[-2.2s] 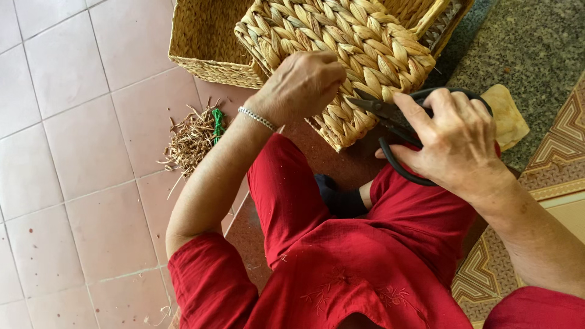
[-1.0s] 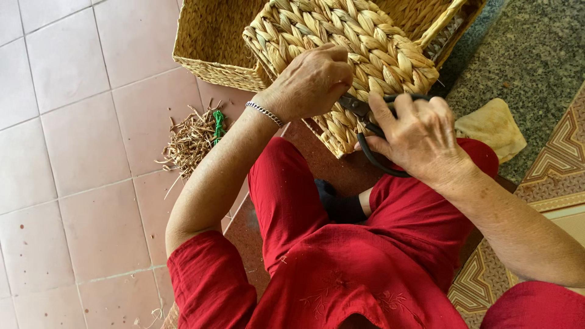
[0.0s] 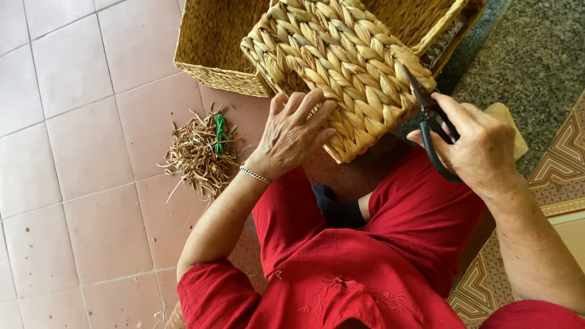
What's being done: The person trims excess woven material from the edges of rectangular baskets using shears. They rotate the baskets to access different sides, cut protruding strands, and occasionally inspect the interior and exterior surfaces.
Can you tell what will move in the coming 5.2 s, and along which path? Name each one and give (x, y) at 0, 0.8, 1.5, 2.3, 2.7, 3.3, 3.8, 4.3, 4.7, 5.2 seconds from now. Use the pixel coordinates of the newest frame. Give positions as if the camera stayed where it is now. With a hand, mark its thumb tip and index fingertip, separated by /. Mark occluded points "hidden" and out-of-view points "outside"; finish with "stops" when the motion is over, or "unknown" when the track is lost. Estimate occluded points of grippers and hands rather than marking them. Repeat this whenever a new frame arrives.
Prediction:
woven rectangular basket with handle cutouts: (338, 71) (329, 75) (332, 78) (326, 80) (324, 79) (327, 75) (326, 72) (323, 73) stops
black metal shears: (431, 117) (426, 123) (365, 132) (369, 143) (365, 147) (412, 121) (406, 110) (390, 104) (367, 94) (387, 82)
left hand: (333, 133)/(332, 102) (275, 108)/(268, 111) (306, 111)/(316, 98) (316, 104)/(324, 101) (317, 109)/(320, 106) (342, 89)/(331, 81) (329, 80)/(329, 75) (308, 65)/(313, 60) (317, 64)/(315, 65) (280, 36)/(281, 38)
right hand: (408, 132)/(436, 95) (404, 144)/(430, 104) (367, 149)/(361, 119) (370, 160)/(366, 129) (367, 166)/(363, 135) (402, 149)/(419, 100) (399, 136)/(413, 91) (386, 130)/(395, 81) (369, 118)/(367, 74) (380, 105)/(391, 63)

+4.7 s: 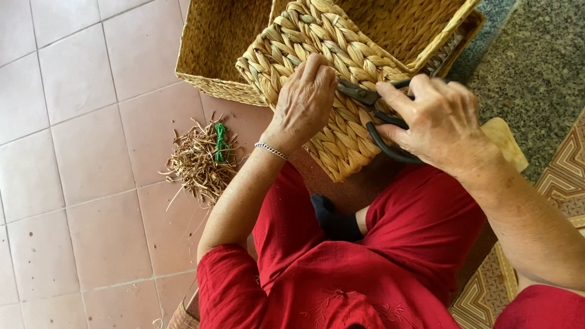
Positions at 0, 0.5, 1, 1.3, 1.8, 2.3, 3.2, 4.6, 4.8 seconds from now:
woven rectangular basket with handle cutouts: (333, 87) (331, 86) (338, 88) (342, 90) (342, 94) (337, 96) (341, 111) (307, 157) (306, 155)
black metal shears: (380, 108) (402, 96) (398, 52) (385, 46) (371, 49) (361, 58) (432, 109) (399, 210) (382, 204)
left hand: (330, 77)/(329, 78) (294, 48)/(295, 50) outside/(331, 4) outside/(334, 3) (329, 5)/(340, 6) outside (236, 93)/(274, 81) (250, 208)/(268, 181) (247, 214)/(266, 185)
right hand: (382, 132)/(381, 88) (394, 119)/(406, 77) (390, 78)/(406, 34) (380, 71)/(392, 24) (369, 62)/(389, 44) (362, 74)/(378, 44) (409, 131)/(426, 93) (378, 210)/(397, 167) (361, 216)/(378, 168)

